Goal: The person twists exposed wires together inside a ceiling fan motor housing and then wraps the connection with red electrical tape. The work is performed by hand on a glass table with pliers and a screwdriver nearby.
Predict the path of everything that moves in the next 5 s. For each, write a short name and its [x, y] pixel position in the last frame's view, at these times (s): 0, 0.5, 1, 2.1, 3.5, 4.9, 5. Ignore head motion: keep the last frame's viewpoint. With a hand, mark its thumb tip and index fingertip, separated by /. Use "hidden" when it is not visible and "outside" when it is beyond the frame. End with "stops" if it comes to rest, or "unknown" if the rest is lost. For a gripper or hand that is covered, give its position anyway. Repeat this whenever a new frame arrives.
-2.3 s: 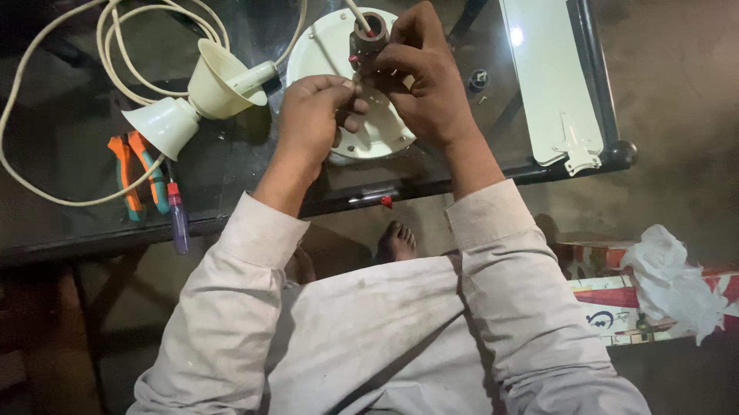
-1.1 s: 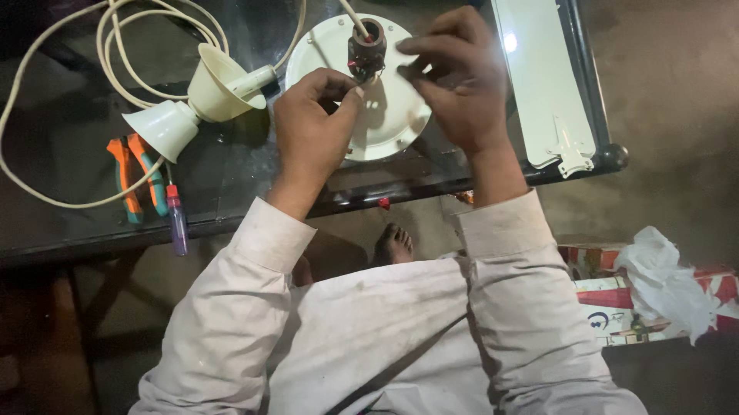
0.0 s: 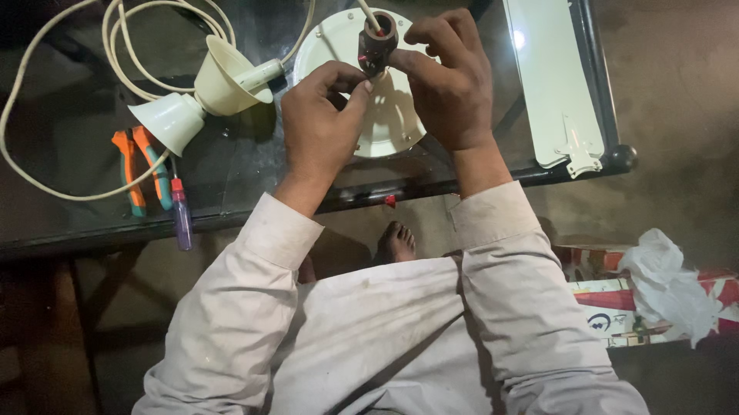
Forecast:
left hand: [364, 84]/[364, 79] [365, 81]/[362, 73] [367, 86]/[360, 75] [361, 75]/[360, 66] [361, 78]/[359, 62] [366, 63]/[370, 66] [364, 64]/[369, 69]
right hand: [410, 54]/[390, 57] [391, 67]/[377, 64] [379, 65]/[374, 63] [372, 65]/[379, 60] [379, 67]/[375, 58] [377, 70]/[385, 63] [375, 69]/[384, 64]

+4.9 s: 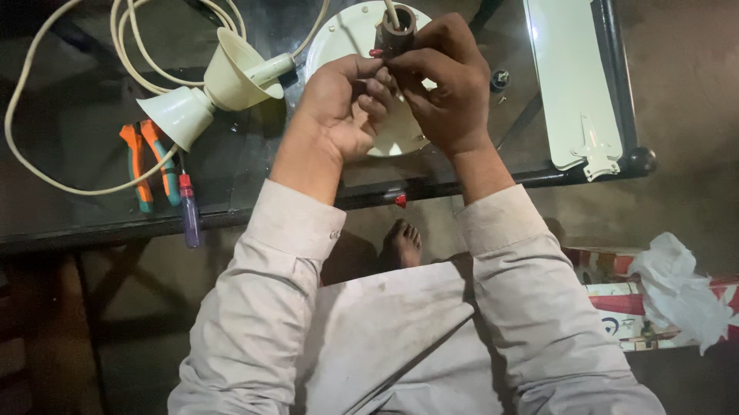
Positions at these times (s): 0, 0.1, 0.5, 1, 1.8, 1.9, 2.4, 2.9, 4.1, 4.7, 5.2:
left hand: [377, 60]/[380, 64] [374, 62]/[379, 67] [365, 75]/[380, 87] [380, 80]/[372, 66] [382, 72]/[372, 65] [382, 70]/[372, 65] [369, 68]/[377, 86] [373, 72]/[379, 84] [369, 80]/[380, 66] [369, 66]/[370, 64] [375, 74]/[371, 70]

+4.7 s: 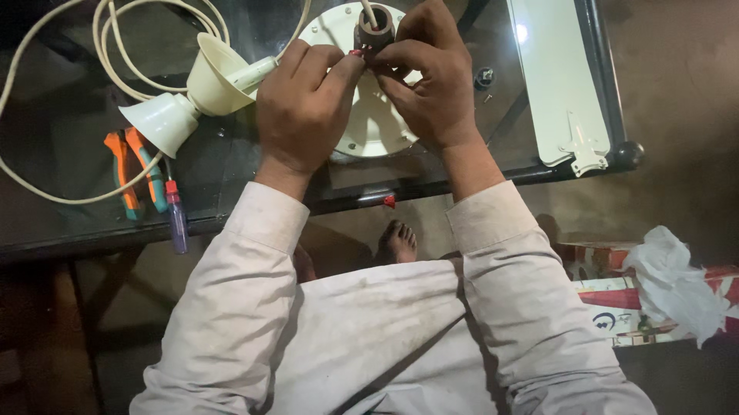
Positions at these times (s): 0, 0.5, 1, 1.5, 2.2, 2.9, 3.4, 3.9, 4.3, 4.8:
left hand: [354, 64]/[354, 62] [361, 72]/[357, 68] [365, 70]/[363, 76] [348, 76]/[342, 74] [355, 76]/[361, 64] [344, 74]/[357, 60] [354, 78]/[360, 73] [357, 74]/[355, 60] [361, 70]/[354, 64] [363, 62]/[361, 71]

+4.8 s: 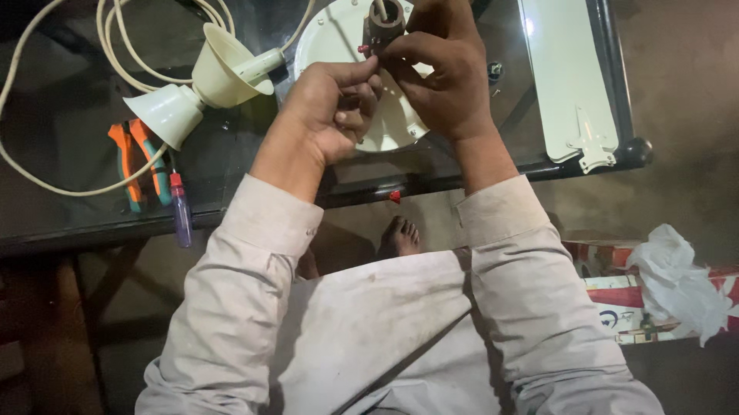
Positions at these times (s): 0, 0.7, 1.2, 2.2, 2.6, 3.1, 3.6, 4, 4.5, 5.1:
left hand: [370, 57]/[368, 67] [364, 87]/[356, 68] [362, 69]/[363, 58] [367, 70]/[366, 59] [371, 68]/[366, 66] [370, 61]/[364, 70] [357, 77]/[364, 74] [368, 85]/[369, 67] [367, 74]/[373, 61] [365, 65]/[361, 62]

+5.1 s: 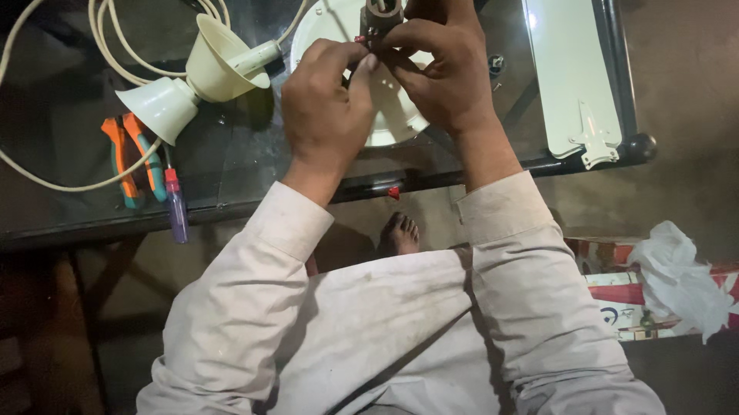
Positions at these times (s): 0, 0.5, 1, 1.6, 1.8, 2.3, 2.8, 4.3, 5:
left hand: [368, 58]/[363, 55] [367, 52]/[380, 65] [362, 53]/[373, 63] [361, 84]/[349, 58] [369, 74]/[353, 56] [371, 62]/[365, 50] [363, 58]/[366, 64] [363, 78]/[348, 83] [375, 63]/[364, 56]

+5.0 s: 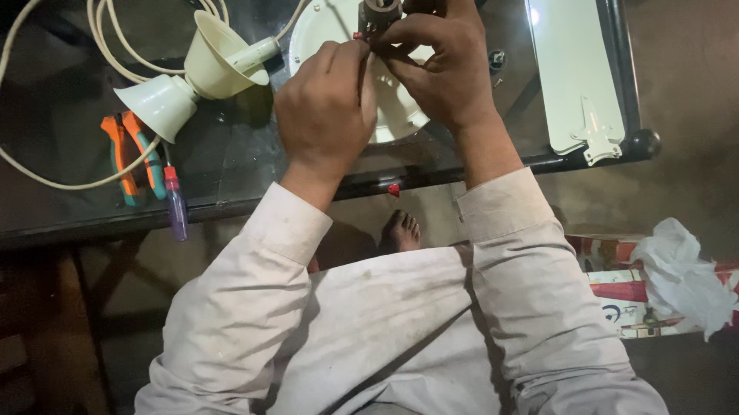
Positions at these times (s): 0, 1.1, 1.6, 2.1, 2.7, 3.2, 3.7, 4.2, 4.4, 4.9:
thin exposed wire ends: [369, 43] [357, 44] [351, 43] [340, 44] [365, 73] stops
left hand: [372, 57]/[361, 50] [360, 45]/[368, 53] [350, 47]/[374, 60] [345, 72]/[367, 87] [349, 119]/[349, 112] [383, 169]/[382, 156] [387, 174]/[377, 167] [382, 170]/[378, 163] [382, 170]/[377, 161] [373, 160]/[369, 155]
right hand: [379, 49]/[386, 37] [382, 50]/[386, 42] [386, 45]/[386, 42] [386, 50]/[375, 39] [414, 103]/[424, 91] [412, 166]/[415, 154] [411, 159]/[414, 148] [403, 159]/[406, 145] [401, 170]/[394, 145] [389, 165]/[388, 156]

